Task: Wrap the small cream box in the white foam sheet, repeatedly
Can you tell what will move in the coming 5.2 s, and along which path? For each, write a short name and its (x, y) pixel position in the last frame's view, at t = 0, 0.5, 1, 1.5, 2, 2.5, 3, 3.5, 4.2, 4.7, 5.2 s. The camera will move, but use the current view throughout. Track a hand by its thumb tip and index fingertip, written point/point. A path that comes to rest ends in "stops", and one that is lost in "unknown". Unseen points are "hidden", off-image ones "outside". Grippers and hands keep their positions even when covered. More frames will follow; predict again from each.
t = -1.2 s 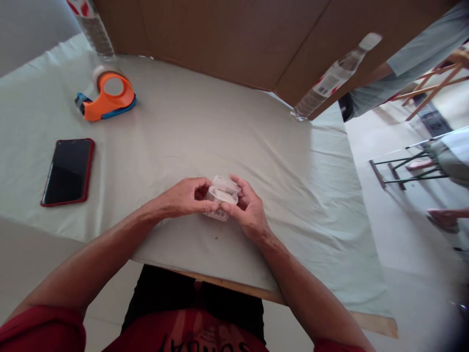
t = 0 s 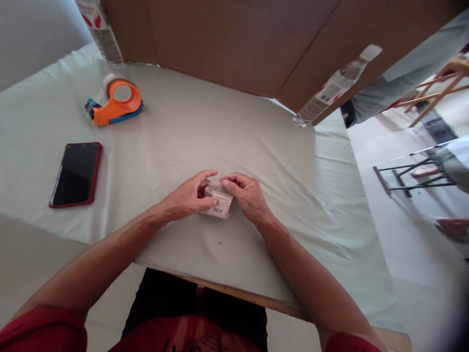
small cream box: (218, 203) (216, 199) (213, 198) (208, 195) (209, 191) (205, 193) (209, 191) stops
white foam wrapping sheet: (218, 198) (215, 196) (213, 196) (206, 195) (209, 193) (203, 195) (208, 193) (205, 194) (207, 193) stops
left hand: (217, 202)/(218, 174) (215, 193)/(217, 180) (216, 191)/(216, 189) (210, 183)/(213, 185) (206, 183)/(210, 184) (205, 183)/(210, 185) (194, 170)/(198, 170) (202, 181)/(206, 176) (196, 172)/(199, 171) (207, 183)/(210, 183) (210, 187)/(214, 184)
right hand: (221, 181)/(220, 183) (217, 179)/(216, 185) (220, 184)/(216, 189) (214, 192)/(207, 187) (223, 184)/(217, 178) (212, 194)/(206, 189) (227, 181)/(226, 172) (205, 200)/(206, 189) (216, 187)/(215, 178) stops

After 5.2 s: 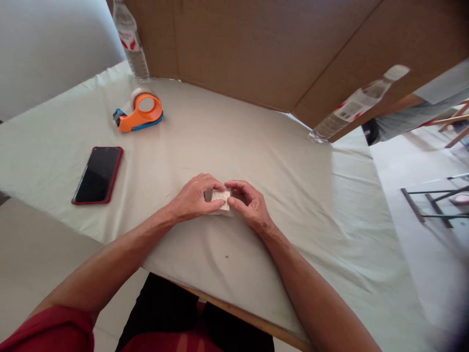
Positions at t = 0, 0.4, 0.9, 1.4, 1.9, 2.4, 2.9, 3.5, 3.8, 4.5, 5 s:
small cream box: (221, 200) (219, 201) (219, 200) (218, 206) (227, 227) (233, 216) (227, 204) (227, 204) (222, 200) (222, 193) (220, 196)
white foam wrapping sheet: (219, 202) (217, 203) (219, 202) (217, 203) (226, 212) (231, 196) (229, 190) (225, 188) (225, 182) (223, 177) (218, 199)
left hand: (221, 198)/(225, 195) (213, 182)/(215, 186) (219, 187)/(219, 192) (215, 180)/(216, 184) (222, 181)/(221, 178) (220, 193)/(223, 187) (215, 176)/(212, 183) (224, 192)/(208, 191) (202, 178)/(193, 186) (213, 181)/(215, 169) (204, 191)/(207, 192)
right hand: (227, 198)/(226, 186) (226, 199)/(225, 186) (225, 199)/(224, 187) (219, 190)/(217, 184) (226, 170)/(227, 177) (256, 152)/(250, 159) (240, 176)/(238, 183) (231, 175)/(229, 179) (244, 174)/(242, 172) (238, 166)/(233, 176) (233, 218)/(237, 226)

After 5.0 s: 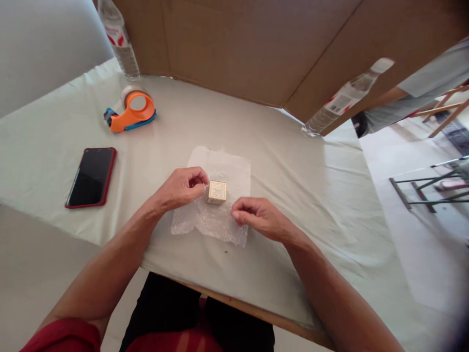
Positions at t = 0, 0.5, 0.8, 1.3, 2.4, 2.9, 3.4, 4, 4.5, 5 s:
small cream box: (217, 193) (247, 187) (288, 197) (287, 197) (287, 197) (287, 197) (287, 197) (287, 197) (230, 198) (216, 197)
left hand: (201, 188)/(204, 189) (208, 209)/(221, 175) (218, 217)/(225, 179) (219, 221)/(225, 178) (212, 208)/(210, 174) (211, 213)/(211, 175) (212, 222)/(217, 182) (206, 224)/(217, 184) (204, 217)/(218, 180) (199, 213)/(213, 178)
right hand: (231, 213)/(234, 221) (245, 195)/(249, 179) (286, 206)/(299, 187) (224, 203)/(222, 183) (217, 189)/(218, 171) (219, 214)/(223, 189) (215, 223)/(221, 196) (276, 201)/(291, 179) (229, 207)/(229, 184) (214, 207)/(214, 184)

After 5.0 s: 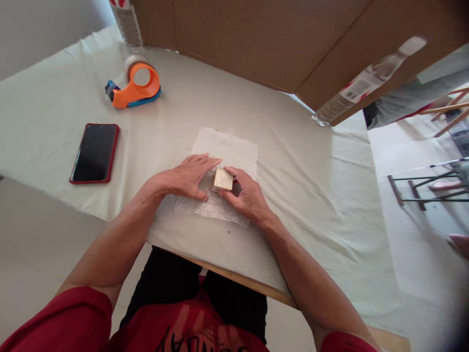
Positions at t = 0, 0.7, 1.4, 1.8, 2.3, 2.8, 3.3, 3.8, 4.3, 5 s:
white foam wrapping sheet: (221, 174) (221, 174) (228, 158) (226, 159) (227, 161) (228, 164) (226, 166) (225, 164) (220, 163) (221, 163)
left hand: (205, 196)/(221, 162) (202, 186)/(223, 163) (222, 191)/(215, 180) (220, 178)/(215, 182) (222, 175)/(215, 179) (225, 174)/(216, 180) (224, 175)/(217, 179) (213, 171)/(215, 162) (193, 175)/(188, 166) (203, 176)/(192, 175)
right hand: (221, 190)/(221, 168) (225, 215)/(224, 195) (233, 184)/(233, 187) (230, 178)/(231, 183) (232, 175)/(233, 180) (231, 175)/(231, 178) (245, 175)/(239, 174) (222, 188)/(217, 184) (218, 190)/(215, 181) (223, 187)/(213, 181)

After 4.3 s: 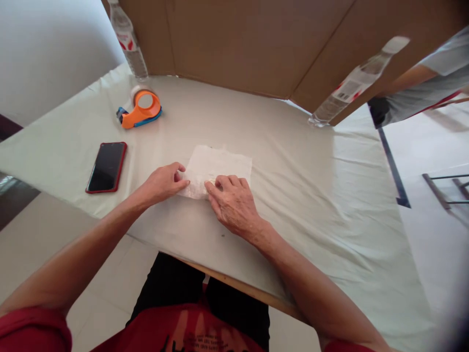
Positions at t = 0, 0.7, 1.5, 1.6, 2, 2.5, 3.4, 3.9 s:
small cream box: (211, 186) (210, 186) (216, 189) (215, 189) (219, 189) (219, 192) (217, 193) (214, 193)
white foam wrapping sheet: (215, 170) (218, 171) (230, 171) (229, 171) (230, 178) (226, 178) (221, 171) (217, 172)
left hand: (188, 182)/(184, 174) (197, 183)/(185, 181) (208, 184)/(213, 182) (208, 189)/(215, 186) (209, 193)/(219, 188) (213, 197)/(218, 189) (214, 195)/(220, 190) (214, 197)/(217, 183)
right hand: (210, 194)/(207, 187) (215, 192)/(206, 187) (224, 197)/(218, 200) (227, 198)/(221, 202) (251, 188)/(243, 190) (240, 193)/(250, 179) (224, 182)/(235, 161) (220, 200)/(219, 174)

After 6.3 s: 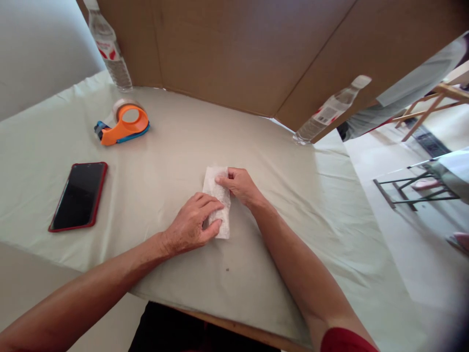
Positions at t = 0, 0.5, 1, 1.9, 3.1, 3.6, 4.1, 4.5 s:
white foam wrapping sheet: (217, 198) (218, 205) (217, 223) (216, 208) (211, 212) stops
left hand: (219, 218)/(227, 209) (214, 215)/(212, 198) (215, 219)/(216, 207) (212, 207)/(207, 193) (214, 214)/(207, 182) (216, 215)/(210, 184) (216, 210)/(211, 185) (211, 209)/(212, 195)
right hand: (214, 179)/(218, 180) (219, 191)/(222, 194) (223, 235)/(214, 229) (219, 199)/(215, 189) (220, 206)/(219, 188) (215, 196)/(212, 192) (215, 199)/(214, 206) (214, 202)/(211, 207)

